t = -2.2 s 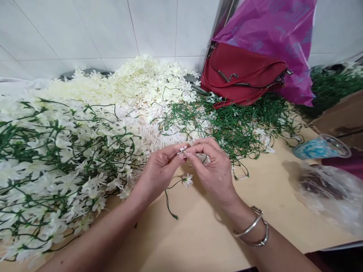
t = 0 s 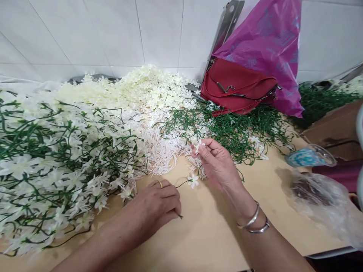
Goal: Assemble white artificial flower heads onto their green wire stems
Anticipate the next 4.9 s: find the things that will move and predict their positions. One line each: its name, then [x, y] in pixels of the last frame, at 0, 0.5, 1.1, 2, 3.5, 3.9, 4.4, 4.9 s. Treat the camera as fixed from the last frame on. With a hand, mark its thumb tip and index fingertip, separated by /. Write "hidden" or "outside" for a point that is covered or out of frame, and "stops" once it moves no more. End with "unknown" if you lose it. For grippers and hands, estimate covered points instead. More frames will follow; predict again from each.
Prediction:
green wire stem with white flower: [178, 187] [164, 201] [166, 199] [169, 197] hidden hidden hidden hidden
white flower head: [198, 147] [178, 170] [174, 170] [172, 171] hidden hidden hidden hidden
white flower head: hidden hidden hidden hidden [128, 188] [167, 172] [165, 171] [163, 170]
left hand: [182, 211]/[178, 219] [170, 176]/[170, 178] [170, 176]/[170, 179] [170, 174]/[168, 179] [143, 167]/[142, 147] [172, 176]/[174, 166] [168, 165]/[174, 164] [171, 168]/[168, 161]
right hand: [196, 145]/[199, 148] [176, 168]/[183, 166] [171, 170]/[178, 171] [170, 171]/[174, 170] [198, 149]/[196, 152] [194, 151]/[192, 150] [164, 181]/[160, 182] [186, 155]/[182, 153]

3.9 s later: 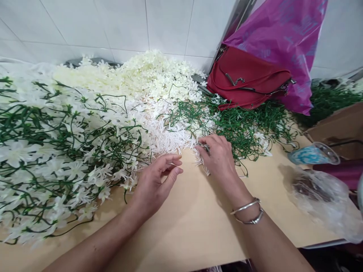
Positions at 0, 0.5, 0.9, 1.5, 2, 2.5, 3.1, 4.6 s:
white flower head: [172, 164] [170, 163] [169, 161] [168, 157] [175, 158] [175, 157] [176, 156] [182, 154]
left hand: [178, 169]/[180, 158] [175, 157]/[180, 156] [178, 160]/[174, 153] [171, 155]/[165, 158] [177, 157]/[177, 161] [177, 157]/[176, 160] [177, 156]/[175, 159] [171, 155]/[169, 149]
right hand: [199, 144]/[197, 143] [171, 172]/[167, 173] [191, 148]/[187, 146] [184, 153]/[188, 154] [179, 158]/[182, 154] [182, 157]/[179, 160] [179, 159]/[182, 163] [188, 152]/[188, 154]

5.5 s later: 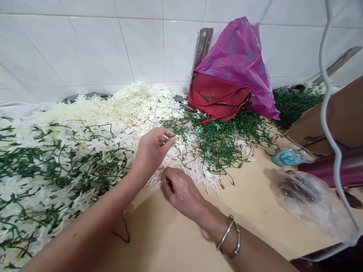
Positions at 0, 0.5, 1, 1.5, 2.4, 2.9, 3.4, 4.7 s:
white flower head: [167, 166] [169, 165] [172, 160] [170, 166] [170, 164] [167, 168] [162, 173] [159, 174]
green wire stem: [169, 138] [152, 174] [145, 175] [107, 219] [153, 178] [149, 191] [142, 195] [141, 194]
left hand: [174, 139]/[175, 139] [150, 169]/[153, 168] [151, 169]/[153, 166] [142, 180]/[146, 173] [161, 170]/[166, 165] [161, 174]/[164, 167] [160, 172]/[161, 174] [160, 174]/[162, 180]
right hand: [167, 181]/[165, 186] [172, 164]/[173, 166] [172, 160]/[175, 163] [171, 164]/[176, 163] [171, 164]/[175, 164] [168, 166]/[173, 166] [162, 172]/[167, 170] [157, 174]/[165, 175]

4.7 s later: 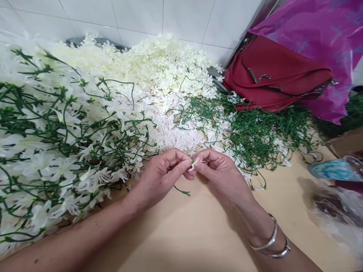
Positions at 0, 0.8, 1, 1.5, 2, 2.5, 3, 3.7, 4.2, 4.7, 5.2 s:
white flower head: [195, 163] [195, 163] [195, 163] [193, 162] [198, 189] stops
green wire stem: [180, 190] [182, 189] [181, 186] [183, 189] [183, 191] [175, 206] stops
white flower head: hidden hidden hidden hidden hidden [190, 159] [183, 157] [188, 157] [192, 160] [196, 160] [198, 159]
left hand: [192, 162]/[191, 169] [191, 160]/[190, 167] [190, 160]/[190, 169] [191, 160]/[190, 169] [191, 183]/[199, 183] [188, 161]/[195, 155] [185, 155]/[185, 159] [189, 157]/[182, 157] [191, 160]/[192, 161] [190, 165]/[194, 164] [189, 164]/[196, 161]
right hand: [192, 162]/[195, 164] [193, 161]/[195, 162] [192, 161]/[194, 165] [191, 160]/[194, 161] [205, 152]/[201, 150] [197, 158]/[195, 161] [203, 153]/[197, 157] [206, 156]/[213, 157] [199, 159]/[197, 160] [200, 162]/[201, 170] [198, 162]/[204, 154]

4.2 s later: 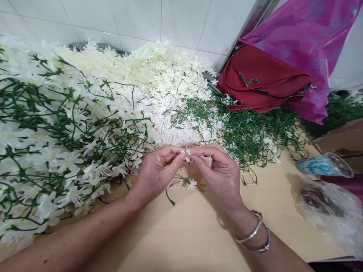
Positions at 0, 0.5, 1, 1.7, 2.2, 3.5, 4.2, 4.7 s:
white flower head: [187, 156] [191, 156] [193, 155] [195, 155] [193, 154] [196, 157] [195, 156] [204, 144]
left hand: [186, 155]/[187, 157] [186, 160]/[189, 160] [185, 159]/[191, 156] [187, 160]/[190, 158] [186, 161]/[191, 159] [192, 163]/[194, 159] [193, 159]/[195, 160] [200, 173]/[208, 163]
right hand: [193, 155]/[192, 155] [194, 157]/[195, 164] [193, 157]/[198, 149] [197, 156]/[201, 157] [193, 159]/[197, 161] [196, 156]/[199, 161] [193, 157]/[197, 160] [202, 146]/[204, 147]

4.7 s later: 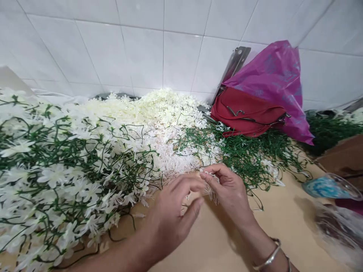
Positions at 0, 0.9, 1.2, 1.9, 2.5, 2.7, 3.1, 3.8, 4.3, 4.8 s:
white flower head: [196, 212] [196, 212] [196, 212] [201, 176] hidden hidden hidden hidden hidden hidden
green wire stem: [176, 224] [176, 224] [186, 207] [197, 184] [177, 189] [179, 187] [185, 182] [189, 185] [187, 185] [189, 183]
white flower head: [202, 172] [201, 176] [201, 177] [205, 175] [207, 172] [202, 177] [196, 183] [194, 184] [192, 186] [193, 182]
left hand: [200, 200]/[206, 190] [170, 241]/[181, 240] [182, 222]/[184, 226] [202, 251]/[210, 253] [186, 184]/[189, 184] [177, 179]/[190, 175] [183, 181]/[190, 187] [189, 185]/[188, 194] [188, 185]/[185, 196] [189, 183]/[186, 194]
right hand: [201, 173]/[203, 174] [201, 177]/[200, 175] [202, 176]/[200, 175] [200, 177]/[199, 177] [205, 172]/[205, 170] [201, 177]/[202, 175] [195, 184]/[196, 181] [192, 184]/[195, 183] [189, 184]/[193, 186] [192, 181]/[192, 179]

